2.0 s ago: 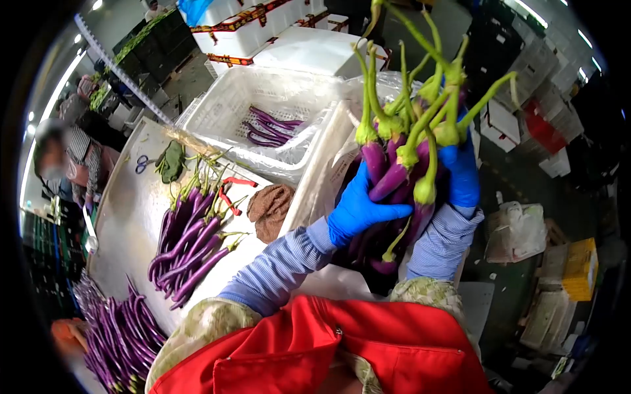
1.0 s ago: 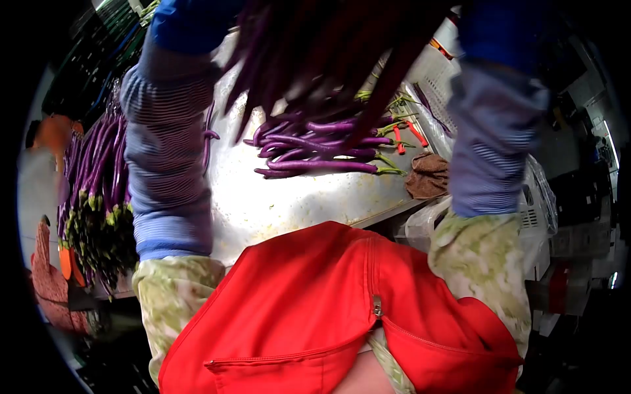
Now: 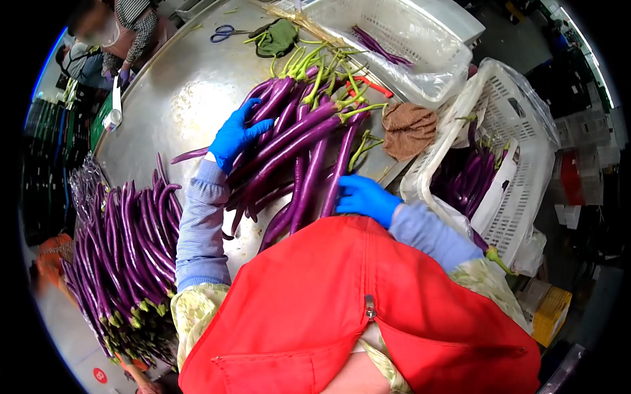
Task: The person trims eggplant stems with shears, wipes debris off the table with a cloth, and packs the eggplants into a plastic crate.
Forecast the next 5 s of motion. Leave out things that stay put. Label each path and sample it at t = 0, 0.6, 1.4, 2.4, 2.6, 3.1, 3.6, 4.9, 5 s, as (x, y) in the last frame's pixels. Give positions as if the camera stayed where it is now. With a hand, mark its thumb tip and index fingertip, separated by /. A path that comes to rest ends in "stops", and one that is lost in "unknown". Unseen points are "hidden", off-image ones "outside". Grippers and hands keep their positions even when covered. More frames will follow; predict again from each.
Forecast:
bunch of long purple eggplants: (291, 146) (282, 140) (270, 140) stops
small bunch of purple eggplants: hidden hidden (490, 228) (500, 238) (532, 180) (457, 142) (573, 153) (322, 142) (334, 149)
left hand: (274, 121)/(264, 99) (315, 172)/(304, 118) (406, 185)/(427, 157) (464, 173)/(446, 160) (462, 176)/(441, 164) (448, 163)/(443, 156) (576, 158)/(586, 121) (321, 155)/(308, 119) (333, 169)/(323, 132)
right hand: (339, 180)/(332, 182) (326, 161)/(322, 167) (502, 138)/(490, 133) (489, 242)/(484, 234) (517, 183)/(516, 176) (455, 151)/(456, 140) (550, 150)/(553, 132) (345, 167)/(339, 156) (353, 176)/(340, 165)

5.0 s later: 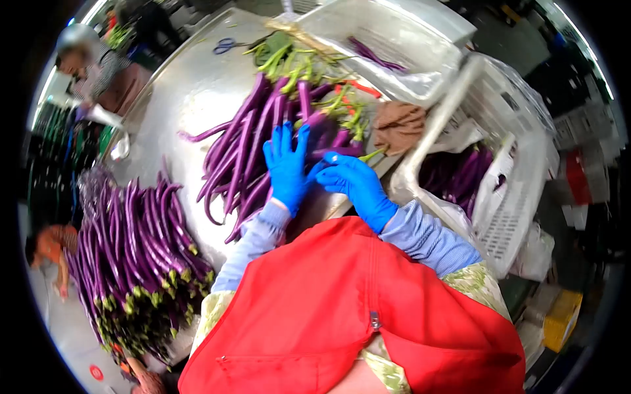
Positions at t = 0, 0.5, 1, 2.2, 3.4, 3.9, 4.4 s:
small bunch of purple eggplants: (320, 146) (327, 159) stops
large bunch of purple eggplants: (456, 177) (456, 177) (456, 177) (467, 170) (460, 181) (460, 175) (450, 176)
left hand: (319, 162)/(306, 126) (445, 186)/(474, 167) (465, 172)/(466, 157) (482, 129)/(480, 129) (473, 172)/(473, 152) (461, 149)/(447, 133) (436, 152)/(430, 147)
right hand: (333, 164)/(322, 157) (480, 158)/(488, 150) (475, 144)/(475, 141) (471, 136)/(474, 145) (469, 135)/(469, 147) (470, 125)/(469, 135) (480, 126)/(471, 133)

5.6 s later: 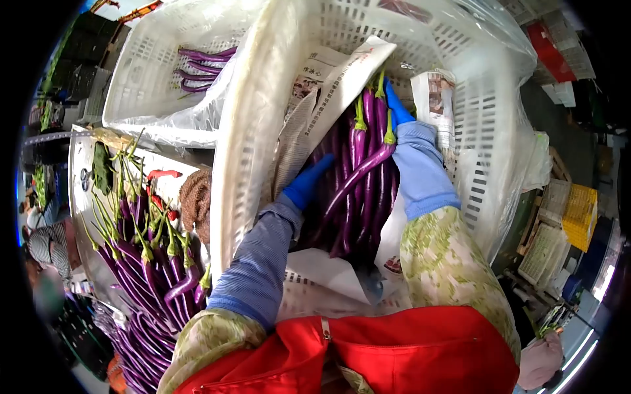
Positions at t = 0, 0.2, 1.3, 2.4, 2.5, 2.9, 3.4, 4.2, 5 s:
large bunch of purple eggplants: (355, 182) (357, 184) (369, 180) (371, 185) (372, 184) (367, 179) (374, 171) (447, 225) (117, 292)
left hand: (327, 158)/(333, 153) (317, 162)/(325, 156) (312, 155)/(316, 147) (310, 155)/(315, 146) (305, 157)/(317, 147) (314, 159)/(328, 153) (351, 149)/(373, 151) unknown
right hand: (388, 81)/(367, 87) (405, 84)/(381, 91) (446, 91)/(433, 82) (365, 107)/(397, 100) (360, 98)/(376, 98) (362, 100)/(367, 107) (430, 110)/(395, 111) unknown

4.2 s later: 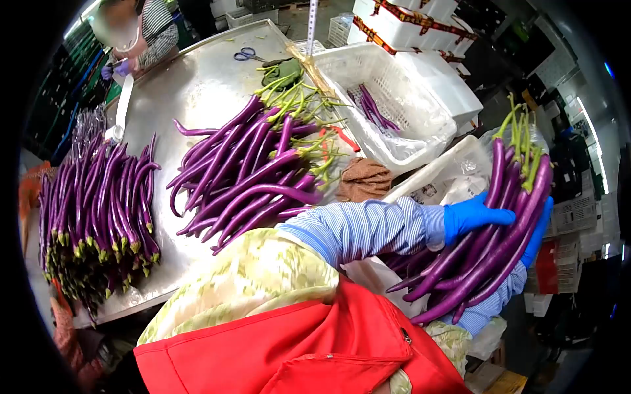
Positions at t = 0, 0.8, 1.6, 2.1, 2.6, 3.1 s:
large bunch of purple eggplants: (493, 231) (239, 128) (242, 144) (248, 138) stops
left hand: (514, 217)/(518, 199) (252, 79)/(260, 102) (241, 89)/(244, 85) (227, 67)/(231, 57) (394, 264)/(412, 255) (396, 228)/(406, 229)
right hand: (547, 203)/(529, 183) (314, 99)/(294, 87) (195, 164)/(188, 179) (237, 220)/(235, 223) (446, 224)/(442, 227) (477, 221)/(467, 226)

